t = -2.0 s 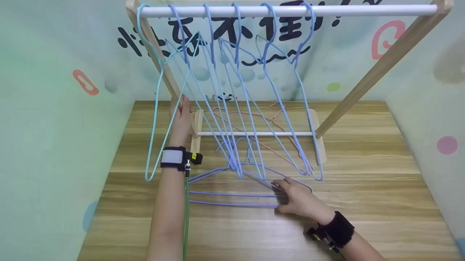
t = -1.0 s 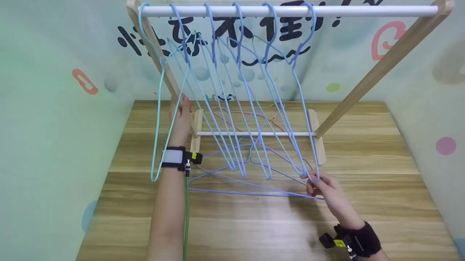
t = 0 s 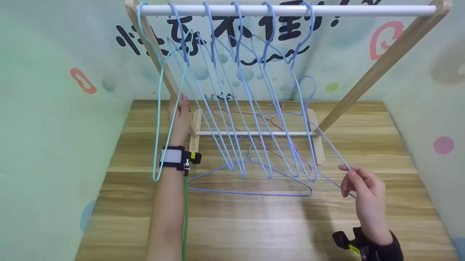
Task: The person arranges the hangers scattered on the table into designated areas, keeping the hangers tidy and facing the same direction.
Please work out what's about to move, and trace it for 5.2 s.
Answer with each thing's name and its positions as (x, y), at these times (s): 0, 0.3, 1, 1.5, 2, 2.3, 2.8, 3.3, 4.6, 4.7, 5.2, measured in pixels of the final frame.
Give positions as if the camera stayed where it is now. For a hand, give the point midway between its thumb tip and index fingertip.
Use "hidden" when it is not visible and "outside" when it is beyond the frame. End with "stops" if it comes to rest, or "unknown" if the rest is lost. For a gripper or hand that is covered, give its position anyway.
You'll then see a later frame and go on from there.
blue wire hanger: (304, 140) (319, 126) (333, 97) (329, 86) (324, 87) (320, 89) (318, 91) (319, 91) (317, 92) stops
right hand: (343, 164) (352, 165) (359, 159) (353, 148) (347, 143) (346, 143) (343, 143) (342, 143) (342, 147) (341, 148) (337, 158)

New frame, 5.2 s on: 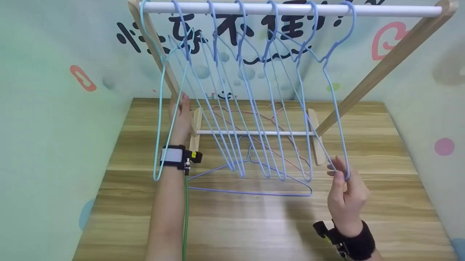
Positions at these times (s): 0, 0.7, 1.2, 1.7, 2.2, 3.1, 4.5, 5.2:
pink wire hanger: (264, 131) (264, 131) (264, 131) (264, 132) (266, 134) (273, 151) (281, 159) (290, 171)
right hand: (337, 158) (320, 157) (303, 154) (302, 157) (303, 161) (308, 188) (311, 200) (323, 212)

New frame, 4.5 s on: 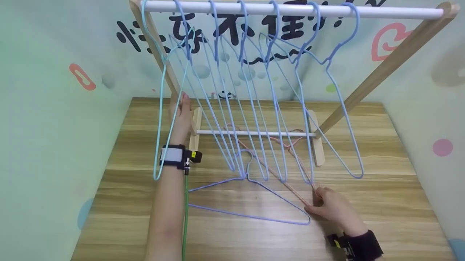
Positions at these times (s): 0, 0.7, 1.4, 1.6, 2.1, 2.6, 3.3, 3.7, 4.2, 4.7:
pink wire hanger: (279, 158) (287, 170) (298, 168) (306, 166) (324, 158) (347, 137) (366, 105) (365, 88) (358, 85) (348, 88)
right hand: (310, 201) (321, 213) (345, 202) (354, 201) (369, 200) (382, 186) (398, 170) (396, 157) (387, 149) (378, 149)

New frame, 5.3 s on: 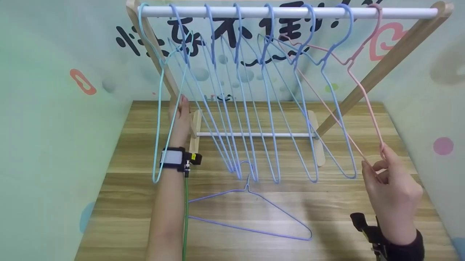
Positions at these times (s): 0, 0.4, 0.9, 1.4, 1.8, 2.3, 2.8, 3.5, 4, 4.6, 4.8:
blue wire hanger: (247, 210) (247, 210) (247, 210) (247, 210) (247, 210) (247, 210) (247, 210) (246, 211) (247, 210) (256, 200) (263, 196)
right hand: (371, 150) (370, 150) (370, 154) (372, 158) (370, 161) (327, 179) (289, 211) (296, 212) (297, 216) (311, 195) (316, 191)

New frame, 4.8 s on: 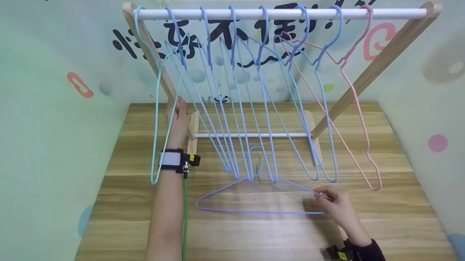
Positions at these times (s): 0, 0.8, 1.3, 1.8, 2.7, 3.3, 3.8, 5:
blue wire hanger: (262, 194) (294, 162) (310, 152) (334, 140) (377, 98) (375, 85) (363, 90) (353, 96)
right hand: (314, 188) (345, 184) (360, 185) (373, 181) (397, 166) (395, 150) (387, 149) (382, 152)

